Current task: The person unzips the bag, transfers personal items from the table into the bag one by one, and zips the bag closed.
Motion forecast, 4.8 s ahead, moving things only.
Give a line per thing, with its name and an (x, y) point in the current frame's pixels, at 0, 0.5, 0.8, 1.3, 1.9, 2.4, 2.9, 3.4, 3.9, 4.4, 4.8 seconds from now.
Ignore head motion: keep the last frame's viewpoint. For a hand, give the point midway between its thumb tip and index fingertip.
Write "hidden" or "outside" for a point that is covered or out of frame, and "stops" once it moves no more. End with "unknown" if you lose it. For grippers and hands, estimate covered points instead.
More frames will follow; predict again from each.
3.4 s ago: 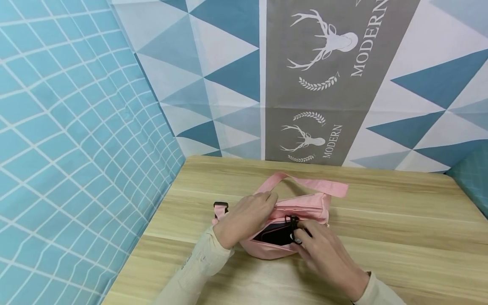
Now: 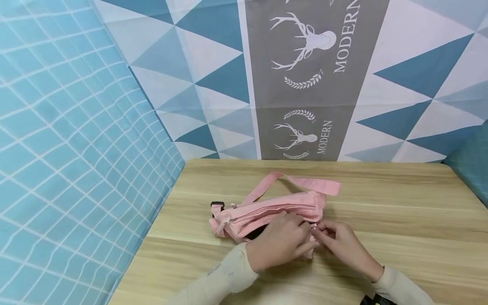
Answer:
left hand: (305, 240) (308, 247) (300, 247) (282, 252) (270, 256) (248, 265) (233, 259) (207, 250) (208, 238) (219, 239) (257, 253)
right hand: (309, 236) (315, 228) (313, 227) (314, 228) (316, 230) (316, 230) (316, 231) (317, 230) (319, 231) (317, 222) (299, 229)

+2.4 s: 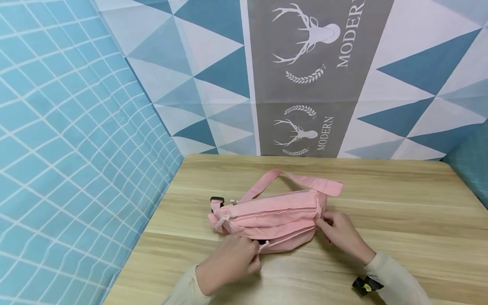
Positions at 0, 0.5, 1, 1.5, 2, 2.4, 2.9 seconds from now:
pink waist bag: (271, 219) (271, 220) (271, 220) (271, 219) (270, 218) (272, 217) (277, 211)
left hand: (247, 262) (232, 256) (206, 246) (206, 235) (218, 235) (256, 250) (257, 235)
right hand: (316, 227) (316, 228) (317, 228) (319, 228) (316, 220) (299, 226) (303, 224)

